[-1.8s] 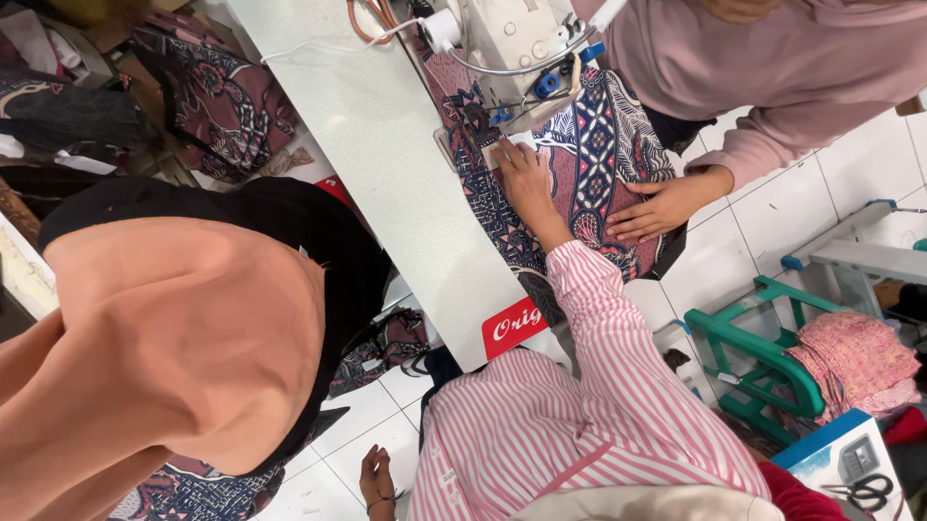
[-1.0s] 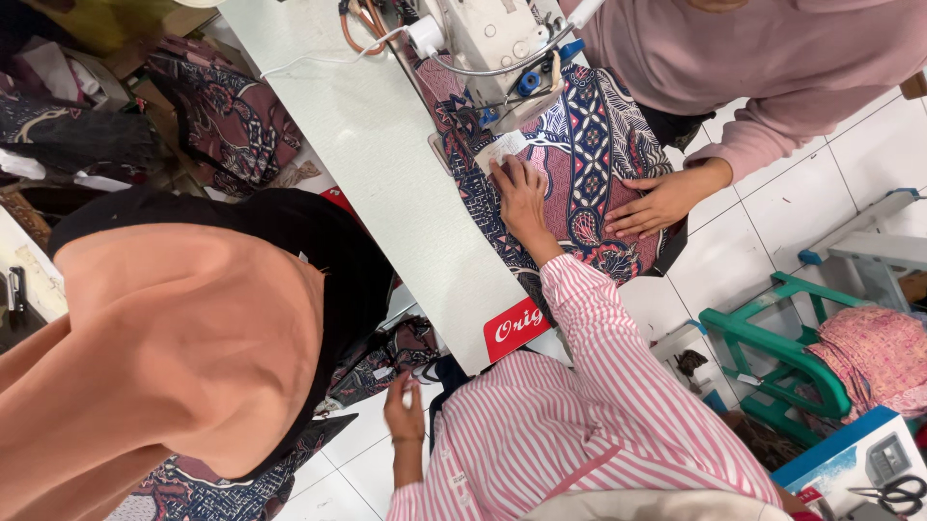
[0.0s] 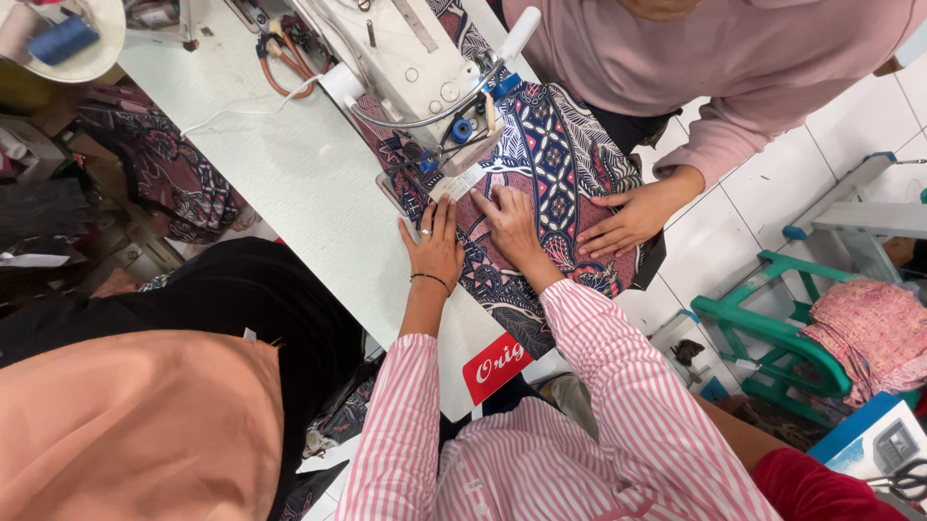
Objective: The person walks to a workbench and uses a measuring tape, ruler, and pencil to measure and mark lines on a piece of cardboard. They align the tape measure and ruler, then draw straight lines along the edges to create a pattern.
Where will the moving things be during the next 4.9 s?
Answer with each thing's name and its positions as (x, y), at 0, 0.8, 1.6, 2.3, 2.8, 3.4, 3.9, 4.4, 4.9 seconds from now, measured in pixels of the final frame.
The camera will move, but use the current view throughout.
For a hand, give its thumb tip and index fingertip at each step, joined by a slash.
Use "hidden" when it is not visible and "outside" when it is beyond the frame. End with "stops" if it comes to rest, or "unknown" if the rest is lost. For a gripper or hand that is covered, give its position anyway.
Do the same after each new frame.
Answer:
left hand: (460, 244)/(450, 201) (462, 244)/(451, 202) (463, 243)/(451, 200) (462, 244)/(450, 202) (463, 244)/(451, 202) (465, 247)/(450, 201) (403, 434)/(400, 415) (402, 513)/(392, 505) outside
right hand: (490, 210)/(474, 190) (493, 207)/(477, 184) (493, 206)/(477, 185) (492, 206)/(477, 184) (495, 206)/(480, 182) (492, 203)/(479, 182) (489, 195)/(473, 184) (456, 275)/(443, 264) (367, 374)/(345, 367)

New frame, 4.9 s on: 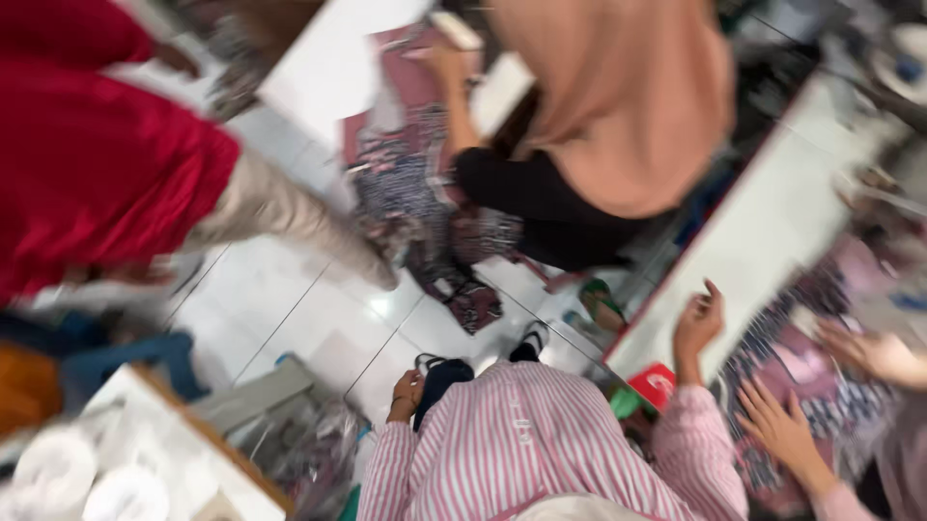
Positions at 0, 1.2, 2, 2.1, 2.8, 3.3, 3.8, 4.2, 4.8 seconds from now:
left hand: (430, 361)/(424, 354) (124, 262)/(143, 266) outside outside outside outside outside outside outside
right hand: (699, 285)/(709, 268) (133, 115)/(133, 112) outside outside outside outside outside outside outside

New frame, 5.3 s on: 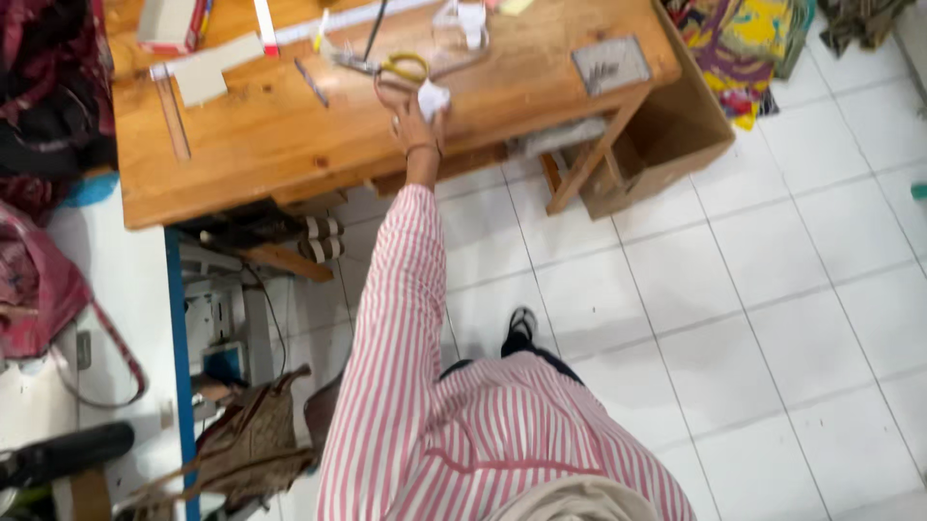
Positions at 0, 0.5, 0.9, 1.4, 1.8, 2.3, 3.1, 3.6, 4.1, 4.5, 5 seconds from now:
white retractable tape measure: (432, 98) (515, 97) (577, 20) outside outside outside stops
dark green pencil: (377, 26) (377, 26) (377, 26) (377, 26) (377, 26) (379, 40) outside stops
scissors with yellow and orange handles: (382, 72) (382, 72) (382, 72) (382, 72) (382, 72) (382, 72) (357, 54) outside stops
dark ballpoint pen: (311, 82) (311, 82) (311, 82) (311, 82) (311, 82) (311, 82) (311, 82) (326, 86) (315, 89) (314, 76) (371, 64)
left hand: (443, 107)/(415, 89) (520, 123)/(495, 99) (514, 13)/outside outside (307, 75)/(291, 62) (285, 145)/(266, 140) (187, 102)/(135, 84) (334, 100)/(325, 102) (314, 102)/(309, 99) (308, 92)/(305, 90) (313, 68)/(302, 56)
right hand: (627, 396)/(627, 396) (515, 102)/(518, 92) (577, 27)/outside outside outside (386, 43)/(374, 41) (395, 105)/(404, 77) (357, 52)/(357, 42) (336, 50)/(336, 50) (331, 64)/(329, 62) (382, 44)/(383, 39)

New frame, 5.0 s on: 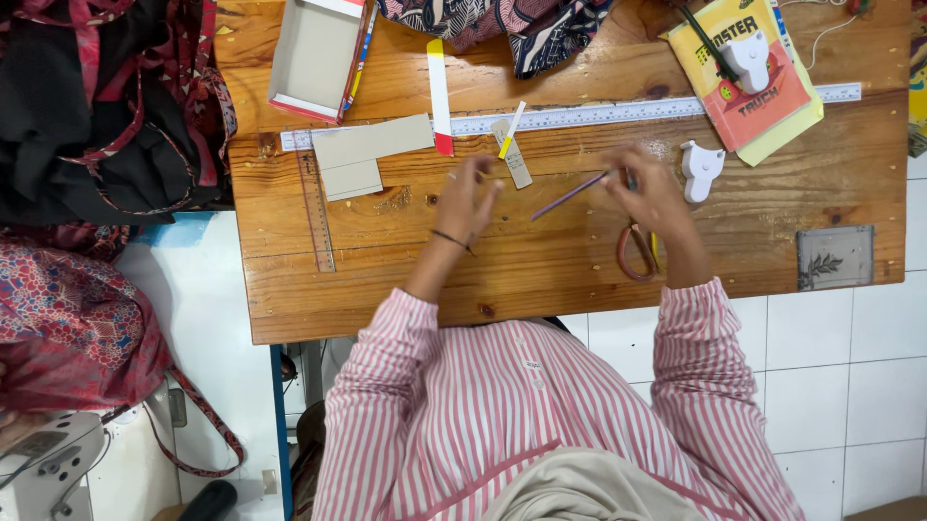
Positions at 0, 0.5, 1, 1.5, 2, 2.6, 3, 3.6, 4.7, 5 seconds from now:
white retractable tape measure: (702, 169) (702, 169) (702, 169) (702, 169) (702, 169) (702, 169) (691, 158) (721, 175) stops
scissors with yellow and orange handles: (637, 229) (637, 229) (637, 229) (637, 229) (637, 229) (642, 218) (640, 215) (635, 215) (668, 220) (668, 220)
dark ballpoint pen: (571, 194) (584, 127) (597, 64) (617, 54) (600, 124) (616, 128) stops
L-shaped grey cardboard piece: (362, 153) (381, 145) (400, 173) (378, 204) (435, 218) (451, 214) stops
small cardboard strip with handwriting: (513, 155) (506, 165) (552, 196) stops
thin white strip with yellow tip: (511, 130) (509, 143) (546, 147) stops
left hand: (500, 186)/(489, 165) (377, 164)/(366, 121) (399, 159)/(396, 153) (367, 195)/(362, 185) (440, 225)/(411, 194) (467, 257)/(454, 216) (471, 257)/(448, 216) (460, 274)/(446, 250) (464, 305)/(444, 286) (475, 256)/(448, 231)
right hand: (599, 186)/(598, 172) (522, 186)/(523, 150) (597, 87)/(597, 52) (608, 65)/(604, 55) (605, 156)/(610, 138) (647, 242)/(667, 223) (681, 158)/(707, 133) (625, 242)/(654, 215) (749, 119)/(757, 104) (666, 219)/(680, 205)

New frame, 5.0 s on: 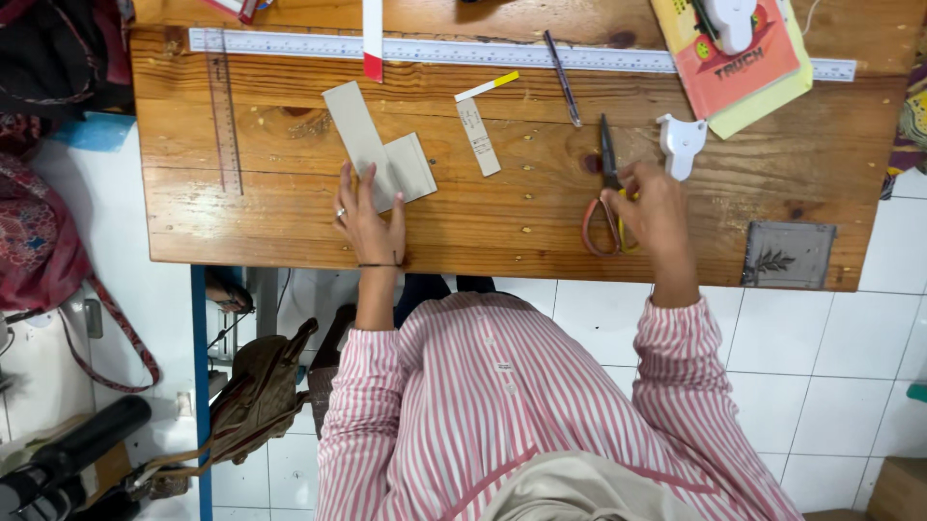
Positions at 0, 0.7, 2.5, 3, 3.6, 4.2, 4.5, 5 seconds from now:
white retractable tape measure: (681, 143) (681, 143) (681, 143) (615, 147) (524, 165) (518, 221) (569, 138) (557, 164)
dark ballpoint pen: (562, 78) (557, 59) (538, 61) stops
L-shaped grey cardboard piece: (375, 151) (386, 154) (406, 169) stops
small cardboard strip with handwriting: (478, 136) (478, 136) (478, 136) (478, 136) (478, 136) (478, 136) (541, 79) (551, 94)
left hand: (401, 200)/(372, 168) (399, 205)/(388, 172) (188, 168)/(135, 130) (263, 258)/(221, 181) (194, 224)/(200, 222) (226, 246)/(229, 249) (324, 246)/(324, 251) (370, 258)/(372, 253)
right hand: (610, 187)/(628, 173) (558, 96)/(561, 67) (740, 82)/(770, 48) (609, 157)/(619, 133) (500, 184)/(516, 139) (515, 207)/(495, 191) (563, 137)/(566, 101) (385, 257)/(367, 224)

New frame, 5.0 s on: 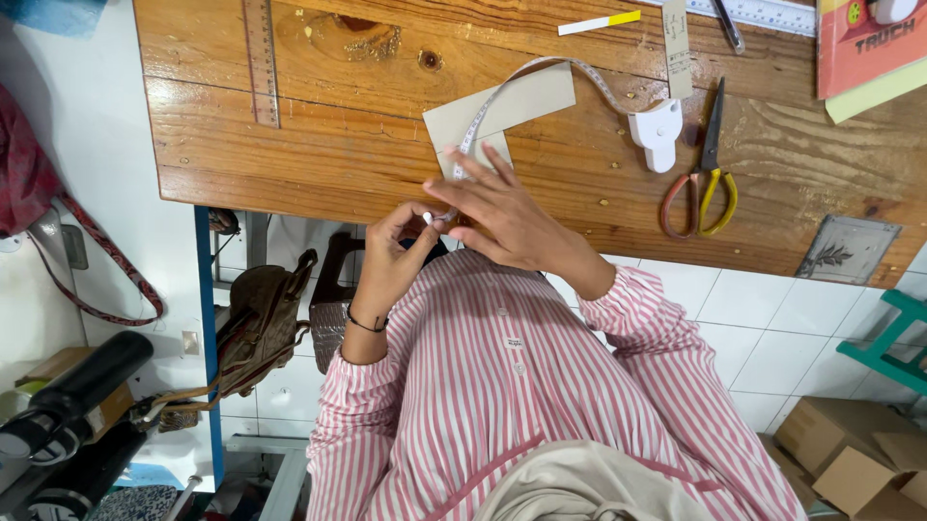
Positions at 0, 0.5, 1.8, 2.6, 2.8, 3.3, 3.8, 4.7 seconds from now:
left hand: (437, 224)/(438, 219) (454, 216)/(464, 207) (439, 182)/(427, 184) stops
right hand: (458, 227)/(441, 188) (543, 189)/(521, 187) (511, 158)/(520, 156) (508, 162)/(520, 160) (507, 162)/(520, 161) (510, 160)/(519, 160) stops

